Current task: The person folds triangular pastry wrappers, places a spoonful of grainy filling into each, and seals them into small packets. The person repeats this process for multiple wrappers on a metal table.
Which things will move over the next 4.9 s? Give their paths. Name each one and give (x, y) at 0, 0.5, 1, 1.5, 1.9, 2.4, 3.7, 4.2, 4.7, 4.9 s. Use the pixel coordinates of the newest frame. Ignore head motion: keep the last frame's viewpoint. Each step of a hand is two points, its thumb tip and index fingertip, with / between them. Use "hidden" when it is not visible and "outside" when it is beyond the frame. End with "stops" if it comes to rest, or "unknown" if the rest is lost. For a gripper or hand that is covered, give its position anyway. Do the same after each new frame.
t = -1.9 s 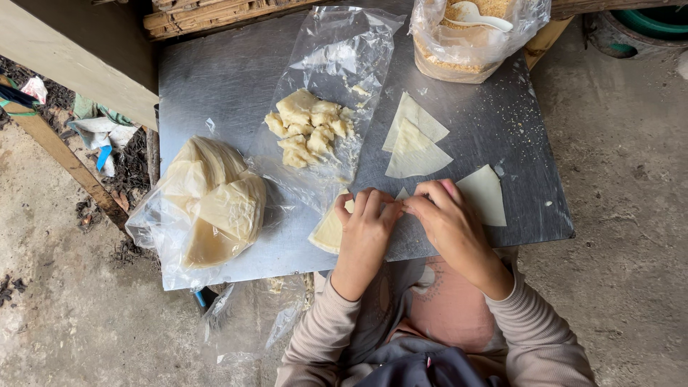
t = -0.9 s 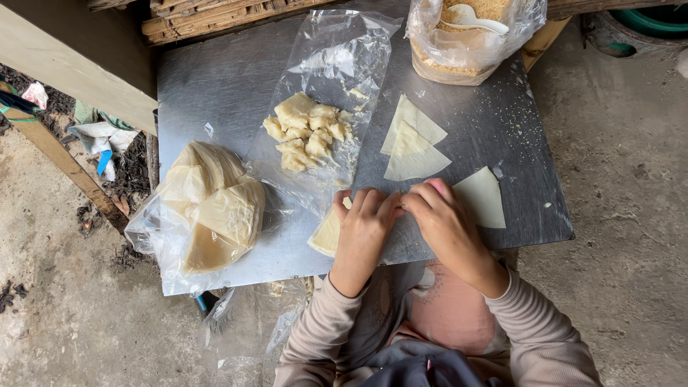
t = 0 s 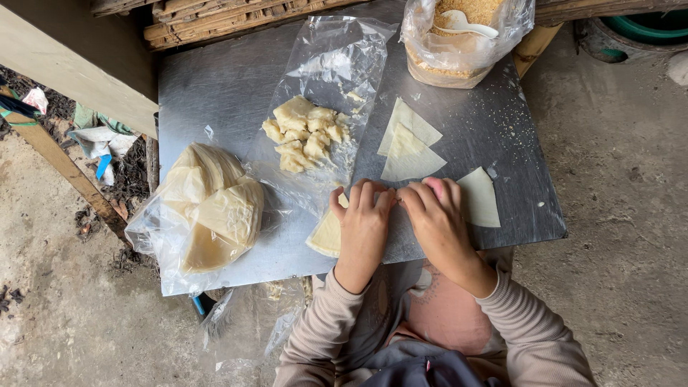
triangular pastry wrapper: (397, 196) (395, 196) (397, 199) (394, 202) (403, 230) (397, 230) (250, 316) hidden hidden hidden
white plastic spoon: (468, 26) (468, 26) (468, 26) (468, 26) (468, 26) (468, 26) (468, 26) (468, 26) (458, 18) (468, 5)
left hand: (389, 203)/(390, 194) (389, 205)/(389, 193) (392, 200)/(389, 194) (390, 212)/(385, 198) (390, 240)/(389, 227) (389, 234)/(383, 228) (245, 313)/(243, 311) (333, 324)/(330, 301) (434, 209)/(443, 193) (439, 200)/(437, 196)
right hand: (407, 203)/(402, 189) (408, 204)/(400, 188) (407, 206)/(400, 181) (444, 220)/(437, 204) (429, 239)/(401, 224) (427, 245)/(400, 223) (456, 265)/(441, 263) (494, 175)/(498, 154) (470, 21)/(477, 14) (493, 14)/(498, 9)

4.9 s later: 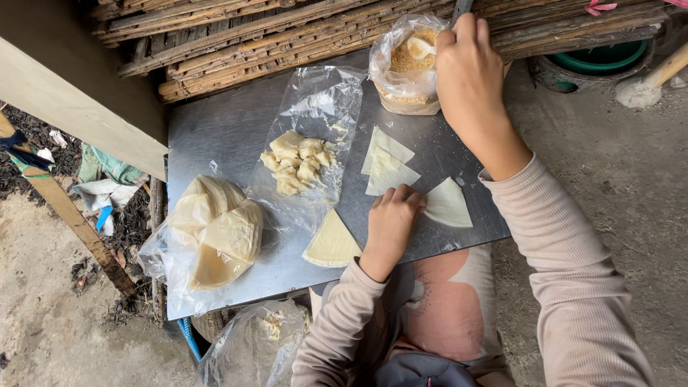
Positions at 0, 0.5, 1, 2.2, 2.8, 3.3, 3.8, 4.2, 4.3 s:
triangular pastry wrapper: (446, 204) (407, 238) (407, 243) (392, 217) (390, 218) (393, 217) stops
white plastic spoon: (428, 48) (423, 65) (439, 48) (423, 222) (419, 226) (425, 225) (457, 115) (434, 52) (423, 58)
left hand: (421, 208)/(420, 204) (381, 253)/(379, 245) (393, 263)/(394, 247) (379, 251)/(379, 246) (379, 247)/(376, 244) (382, 247)/(378, 241) (381, 255)/(391, 235) stops
right hand: (446, 54)/(450, 50) (445, 54)/(448, 55) (483, 32)/(476, 42) (458, 217)/(457, 218) (452, 232)/(452, 224) (459, 228)/(459, 222) (505, 115)/(500, 132) (472, 37)/(473, 60) (451, 46)/(464, 53)

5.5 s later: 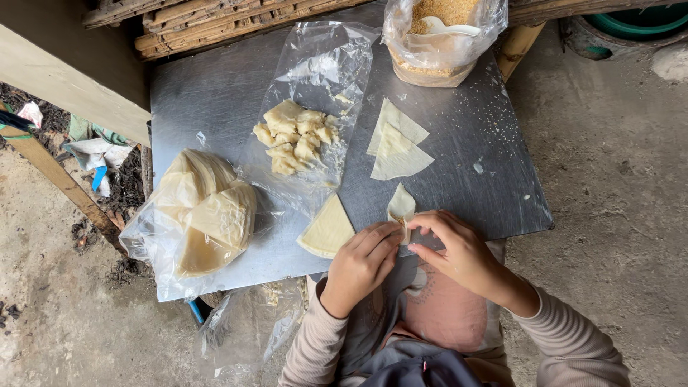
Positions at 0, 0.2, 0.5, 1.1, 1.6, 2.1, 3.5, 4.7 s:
triangular pastry wrapper: (402, 214) (402, 213) (403, 214) (403, 209) (403, 202) (400, 202) stops
left hand: (394, 248)/(397, 234) (396, 249)/(397, 234) (394, 249)/(396, 230) (400, 225)/(396, 220) (398, 207)/(400, 196) (397, 222)/(400, 210) (401, 219)/(398, 207) (400, 207)/(394, 194)
right hand: (413, 249)/(412, 225) (412, 248)/(410, 227) (416, 251)/(410, 235) (415, 246)/(412, 226) (411, 209)/(415, 204) (409, 214)/(412, 205) (408, 215)/(408, 203) (411, 206)/(402, 194)

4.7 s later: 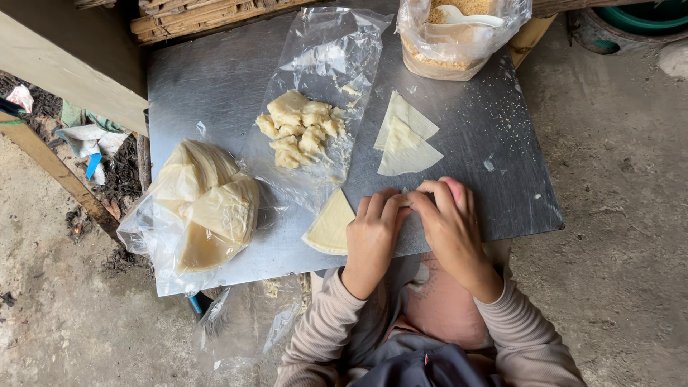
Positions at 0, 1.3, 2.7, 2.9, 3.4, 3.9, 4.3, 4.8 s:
triangular pastry wrapper: (406, 152) (406, 152) (406, 152) (406, 152) (409, 157) (411, 150) (429, 207) (414, 222)
white plastic spoon: (467, 18) (467, 18) (467, 18) (467, 18) (463, 11) (469, 26) (513, 8) (452, 190)
left hand: (407, 208)/(401, 194) (405, 201)/(400, 181) (306, 303)/(306, 289) (375, 259)/(377, 247) (388, 178)/(389, 171) (396, 174)/(392, 165) (424, 229)/(416, 219) (398, 255)/(406, 241)
right hand: (418, 208)/(409, 195) (428, 204)/(421, 176) (537, 165)/(543, 143) (532, 67)/(540, 30) (502, 5)/(502, 4) outside/(502, 5) outside (503, 184)/(492, 183)

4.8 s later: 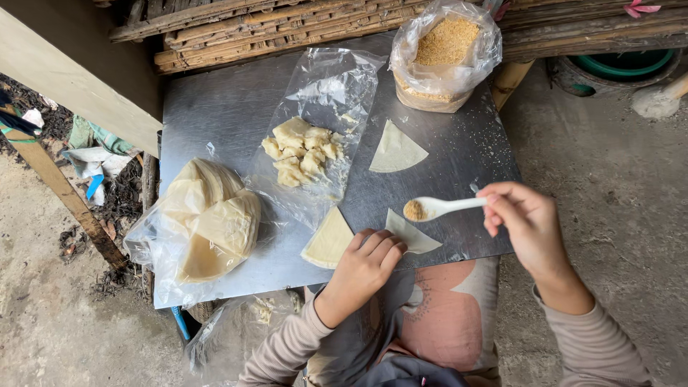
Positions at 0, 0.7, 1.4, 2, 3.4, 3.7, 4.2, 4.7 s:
triangular pastry wrapper: (410, 234) (401, 247) stops
white plastic spoon: (445, 206) (427, 251) (428, 253) (425, 251) (444, 59) (450, 59) stops
left hand: (394, 261)/(401, 247) (380, 268)/(381, 256) (379, 271)/(380, 262) (385, 271)/(387, 261) (388, 276)/(398, 259) (390, 277)/(399, 261) (395, 274)/(400, 260) (396, 274)/(399, 259)
right hand: (490, 198)/(480, 197) (464, 254)/(459, 248) (464, 257)/(461, 252) (463, 253)/(459, 249) (467, 68)/(467, 47) (446, 238)/(448, 235) (427, 273)/(426, 259) (414, 277)/(419, 262)

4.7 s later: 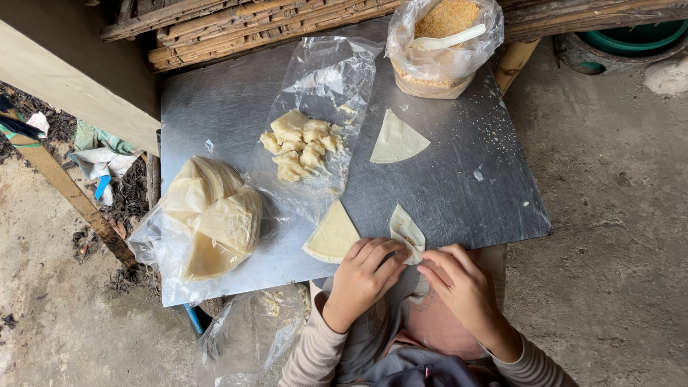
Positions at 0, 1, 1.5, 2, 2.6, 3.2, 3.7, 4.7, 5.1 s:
triangular pastry wrapper: (406, 235) (404, 234) (402, 234) (405, 235) (404, 235) (405, 228) (404, 224) stops
left hand: (401, 266)/(404, 251) (403, 265)/(401, 248) (403, 268)/(399, 248) (402, 268)/(398, 250) (402, 268)/(399, 251) (397, 239)/(395, 233) (397, 232)/(397, 224) stops
right hand: (420, 269)/(425, 253) (414, 267)/(414, 255) (415, 270)/(415, 249) (415, 269)/(421, 249) (416, 271)/(415, 248) (416, 240)/(418, 232) (411, 225)/(419, 216) (409, 228)/(413, 224) (411, 233)/(412, 224)

